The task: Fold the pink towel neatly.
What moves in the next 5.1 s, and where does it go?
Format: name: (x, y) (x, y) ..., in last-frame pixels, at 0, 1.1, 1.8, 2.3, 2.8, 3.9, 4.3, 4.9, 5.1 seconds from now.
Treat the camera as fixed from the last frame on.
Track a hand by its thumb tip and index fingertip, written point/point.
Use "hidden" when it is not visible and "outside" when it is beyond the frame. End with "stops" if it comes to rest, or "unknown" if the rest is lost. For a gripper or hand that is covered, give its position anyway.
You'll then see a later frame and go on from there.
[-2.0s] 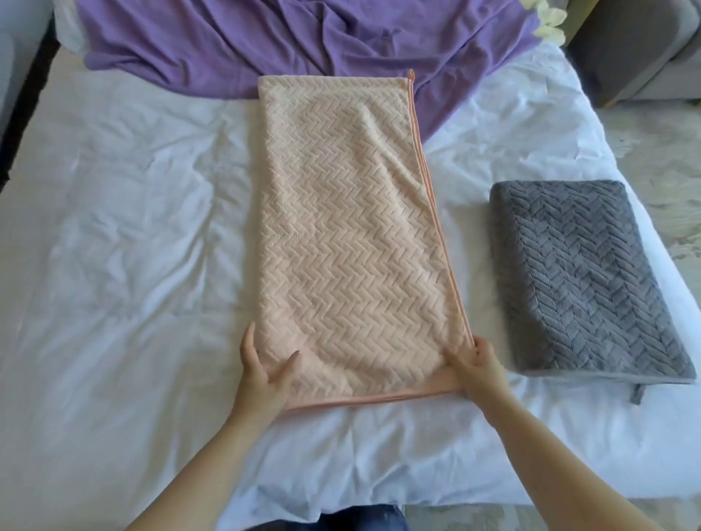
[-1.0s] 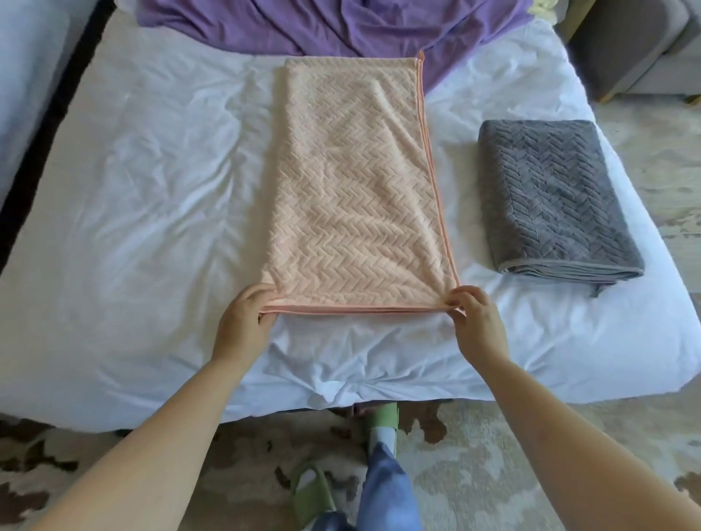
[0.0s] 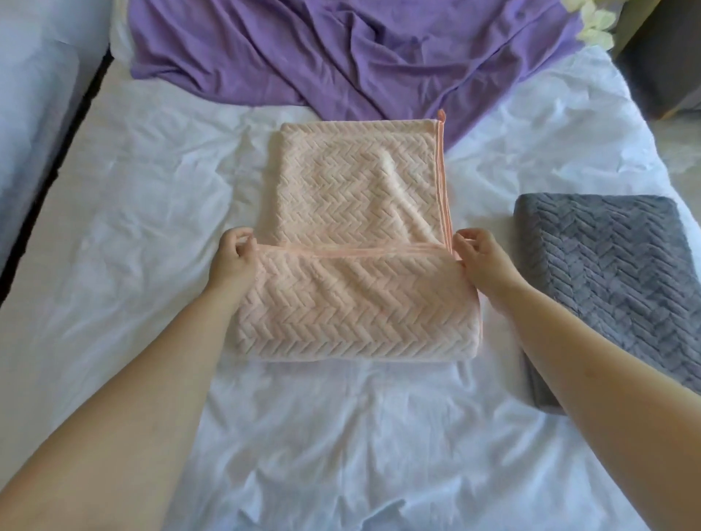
pink herringbone towel: (361, 246) (360, 236) (349, 234) (349, 234) (349, 234) (355, 238) (359, 234) (357, 233) (355, 227)
left hand: (251, 239)/(251, 234) (255, 287)/(250, 306) (311, 269)/(312, 236) (313, 272)/(304, 238) (283, 325)/(293, 274) (266, 208)/(275, 217) (264, 208)/(264, 218) (264, 209)/(256, 218) (319, 205)/(307, 174)
right hand: (455, 234)/(454, 236) (452, 292)/(458, 308) (382, 265)/(389, 230) (385, 272)/(404, 238) (426, 334)/(417, 277) (442, 223)/(442, 223) (443, 202)/(447, 220) (437, 200)/(446, 224) (410, 197)/(428, 172)

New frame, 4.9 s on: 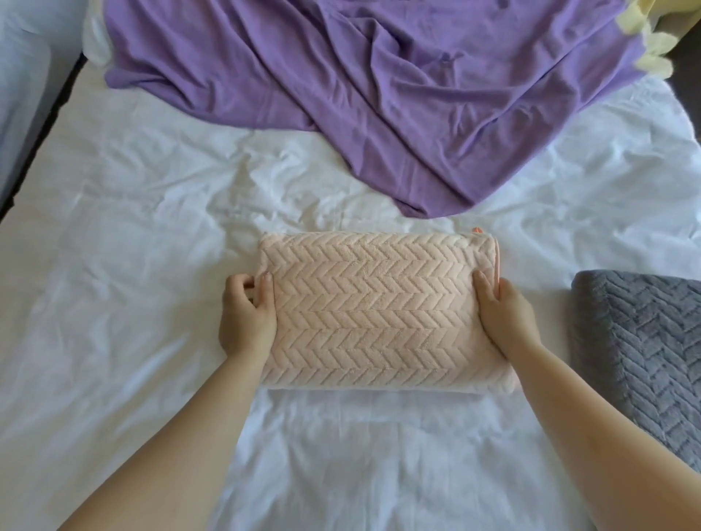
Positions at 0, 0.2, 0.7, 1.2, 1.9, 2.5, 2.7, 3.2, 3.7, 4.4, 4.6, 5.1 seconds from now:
pink herringbone towel: (380, 311) (379, 308) (379, 308) (379, 308) (374, 312) (413, 398) (408, 400) (404, 397) (507, 469) outside outside outside
left hand: (264, 276)/(255, 283) (338, 285)/(322, 244) (356, 291)/(328, 243) (320, 313)/(287, 273) (293, 299)/(271, 306) (377, 345)/(336, 287) (423, 331)/(393, 289) (401, 327)/(349, 300) (462, 382)/(453, 357) outside/(629, 439) outside/(641, 450) (686, 515)/(608, 468)
right hand: (480, 272)/(486, 296) (455, 280)/(475, 244) (410, 288)/(428, 248) (443, 315)/(458, 275) (458, 329)/(493, 316) (520, 422)/(554, 429) (491, 420)/(516, 420) (496, 416)/(551, 421) (649, 523)/(657, 424) outside outside outside

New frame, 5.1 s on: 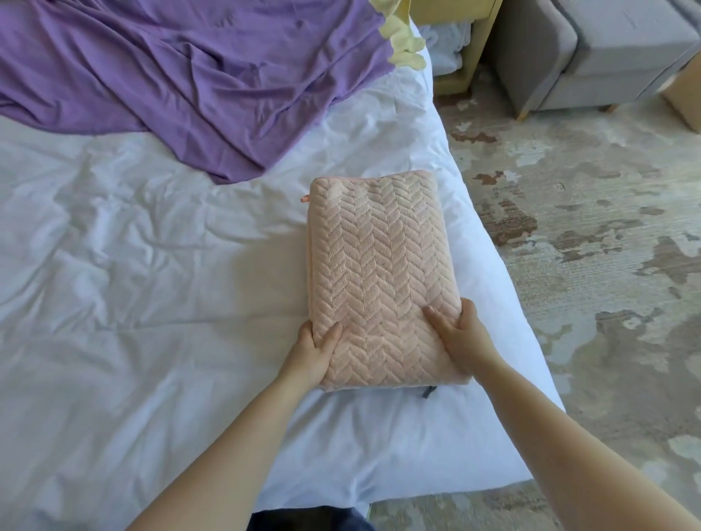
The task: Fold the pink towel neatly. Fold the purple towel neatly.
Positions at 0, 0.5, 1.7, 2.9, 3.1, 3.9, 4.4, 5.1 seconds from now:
pink herringbone towel: (381, 279) (386, 275) (344, 186) stops
purple towel with yellow trim: (197, 66) (197, 66) (197, 66) (197, 66) (197, 66) (197, 66) (180, 72) (130, 59)
left hand: (339, 324)/(321, 318) (340, 228)/(327, 238) (362, 236)/(345, 204) (302, 310)/(294, 280) (183, 297)/(172, 273) (145, 236)/(134, 219) (126, 222)/(112, 200) unknown
right hand: (424, 306)/(446, 306) (429, 229)/(452, 225) (381, 222)/(393, 193) (411, 295)/(420, 272) (325, 264)/(328, 249) (221, 188)/(237, 170) (202, 157)/(194, 165) unknown

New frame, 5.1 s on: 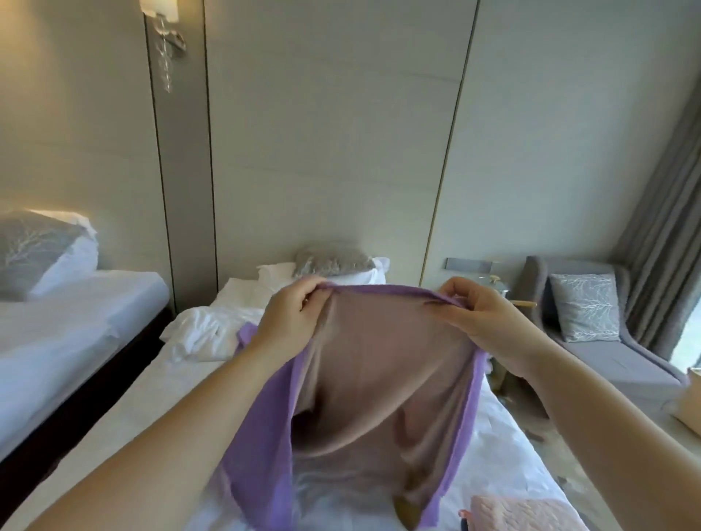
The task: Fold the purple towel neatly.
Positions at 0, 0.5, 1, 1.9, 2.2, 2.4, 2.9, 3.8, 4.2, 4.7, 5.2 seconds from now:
purple towel with yellow trim: (367, 394) (381, 399) (368, 418) (343, 386) (349, 381) (357, 406) (373, 389) (404, 431) (370, 403) (364, 427) (364, 428)
left hand: (326, 287)/(340, 288) (431, 308)/(427, 280) (397, 266)/(429, 273) (342, 167)/(362, 161) (325, 240)/(308, 229) (441, 311)/(444, 298) (464, 204)/(478, 204) (443, 326)/(442, 352) (402, 260)/(410, 272) (400, 346)/(389, 330) (402, 344)/(404, 341)
right hand: (424, 303)/(436, 311) (458, 260)/(447, 269) (447, 326)/(437, 319) (408, 333)/(408, 340) (434, 270)/(441, 278) (431, 278)/(431, 284) (449, 340)/(446, 332) (447, 308)/(435, 332) (446, 408)/(437, 405) (418, 337)/(423, 353) (443, 397)/(452, 396)

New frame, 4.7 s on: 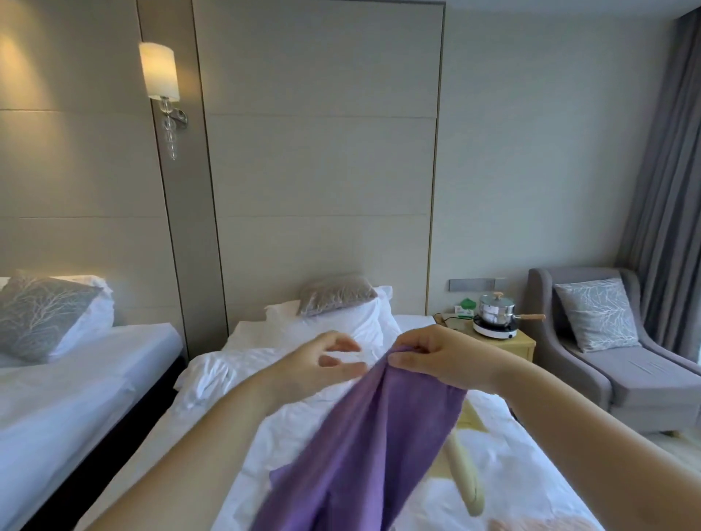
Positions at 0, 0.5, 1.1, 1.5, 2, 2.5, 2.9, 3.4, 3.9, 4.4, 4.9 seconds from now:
purple towel with yellow trim: (367, 454) (367, 451) (351, 452) (354, 457) (341, 463) (328, 465) (325, 459) (305, 416) (314, 446) (326, 458) (316, 414)
left hand: (368, 365)/(363, 352) (375, 363)/(375, 360) (367, 355)/(358, 358) (353, 367)/(362, 371) (364, 380)/(353, 346) (346, 350)/(342, 337) (345, 316)/(348, 319) (254, 259)/(258, 258) (264, 291)/(269, 300) (353, 323)/(348, 328) (304, 253)/(310, 252)
right hand: (386, 355)/(394, 370) (417, 409)/(424, 407) (391, 376)/(395, 382) (376, 361)/(381, 363) (351, 358)/(353, 357) (352, 361)/(354, 360) (347, 371)/(343, 370) (374, 342)/(369, 352) (353, 331)/(358, 349) (361, 378)/(366, 368) (372, 364)/(368, 373)

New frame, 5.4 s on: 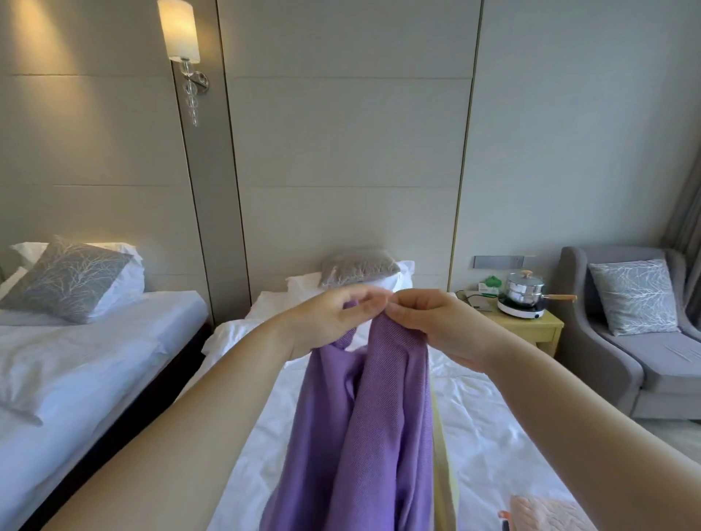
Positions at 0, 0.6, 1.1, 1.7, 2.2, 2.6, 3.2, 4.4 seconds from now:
purple towel with yellow trim: (367, 432) (348, 409) (339, 407) (334, 412) (329, 410) (338, 408) (342, 411) (362, 433)
left hand: (391, 297)/(396, 307) (369, 256)/(359, 272) (338, 232)/(335, 247) (335, 235)/(335, 249) (335, 232)/(336, 245) (350, 232)/(348, 245) (346, 228)/(345, 243) (391, 285)/(385, 294)
right hand: (385, 306)/(376, 321) (391, 384)/(409, 391) (382, 373)/(382, 371) (359, 389)/(360, 382) (386, 373)/(392, 366) (377, 360)/(377, 358) (384, 377)/(371, 374) (398, 370)/(388, 368)

